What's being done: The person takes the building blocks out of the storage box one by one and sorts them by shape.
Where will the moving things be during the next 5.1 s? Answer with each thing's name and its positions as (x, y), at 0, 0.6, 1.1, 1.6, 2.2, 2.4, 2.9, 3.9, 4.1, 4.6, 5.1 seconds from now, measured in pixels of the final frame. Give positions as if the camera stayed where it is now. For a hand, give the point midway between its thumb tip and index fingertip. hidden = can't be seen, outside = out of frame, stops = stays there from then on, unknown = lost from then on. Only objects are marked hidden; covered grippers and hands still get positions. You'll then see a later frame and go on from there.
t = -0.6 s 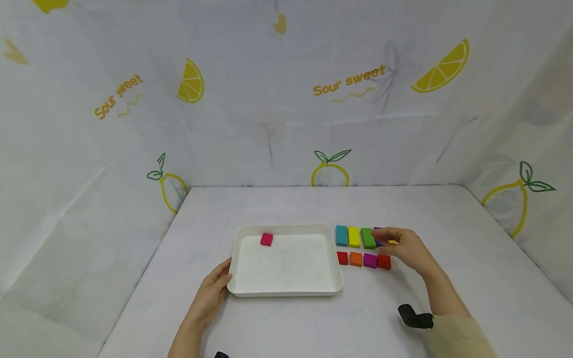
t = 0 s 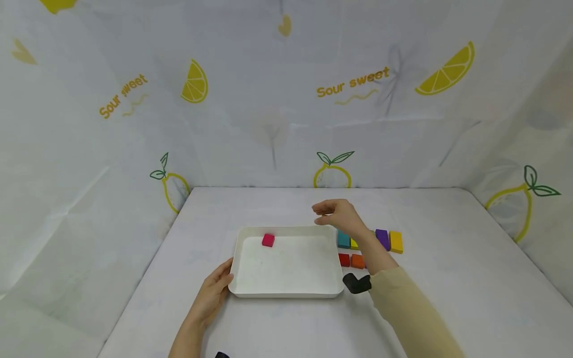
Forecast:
pink square block: (269, 241) (269, 241) (269, 241) (268, 240) (267, 241) (270, 241) (289, 230) (375, 240) (389, 249) (397, 256) (401, 266)
right hand: (321, 216) (283, 227) (278, 239) (276, 242) (276, 241) (279, 242) (299, 230) (385, 240) (399, 250) (406, 258) (412, 267)

